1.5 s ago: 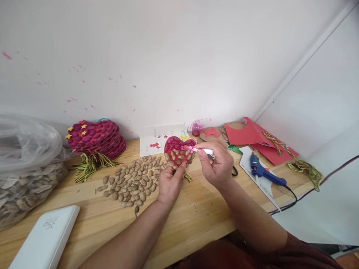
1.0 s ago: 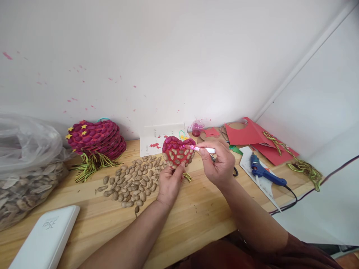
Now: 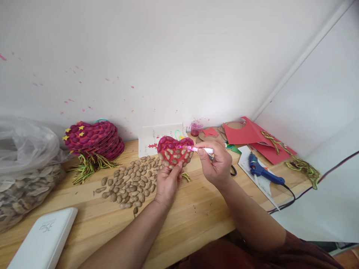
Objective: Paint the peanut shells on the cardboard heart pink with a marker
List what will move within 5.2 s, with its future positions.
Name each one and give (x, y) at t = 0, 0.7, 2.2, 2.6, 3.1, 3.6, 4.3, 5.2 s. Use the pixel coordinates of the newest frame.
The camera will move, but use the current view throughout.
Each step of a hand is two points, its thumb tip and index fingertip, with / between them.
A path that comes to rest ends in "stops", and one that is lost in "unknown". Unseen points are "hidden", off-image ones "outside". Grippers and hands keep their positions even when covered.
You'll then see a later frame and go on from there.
right hand: (200, 150)/(196, 148) (202, 149)/(198, 147) (203, 148)/(199, 146) (204, 147)/(200, 145) (202, 147)/(198, 147) (199, 149)/(195, 148) (197, 150)/(193, 150) (193, 153)/(189, 153)

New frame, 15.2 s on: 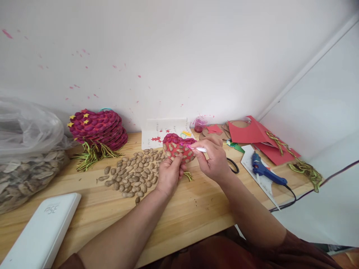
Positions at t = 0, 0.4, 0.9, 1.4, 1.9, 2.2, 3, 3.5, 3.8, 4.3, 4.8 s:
white marker with pink tip: (197, 149) (198, 147) (200, 146) (200, 145) (201, 145) (202, 145) (201, 145) (201, 147) (211, 137) (208, 116) (204, 117)
left hand: (184, 153)/(181, 162) (183, 151)/(180, 160) (183, 152)/(181, 160) (184, 151)/(181, 160) (184, 152)/(181, 161) (185, 152)/(182, 160) (186, 154)/(183, 164) (189, 155)/(185, 166) (188, 154)/(185, 165) (190, 156)/(186, 167) (192, 157)/(186, 167)
right hand: (195, 149)/(192, 149) (196, 148)/(193, 147) (198, 146)/(195, 146) (199, 145)/(196, 145) (200, 144)/(197, 145) (202, 144)/(199, 144) (200, 146)/(196, 146) (200, 147)/(197, 147) (213, 135)/(210, 134) (208, 113)/(208, 115) (201, 116)/(202, 120)

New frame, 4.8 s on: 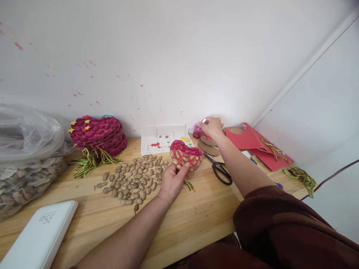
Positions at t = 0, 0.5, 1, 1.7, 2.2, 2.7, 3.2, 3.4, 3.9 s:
white marker with pink tip: (202, 123) (205, 124) (203, 141) (201, 146) stops
right hand: (199, 123)/(201, 126) (206, 121)/(206, 124) (203, 135)/(202, 142) (201, 143)/(198, 146) stops

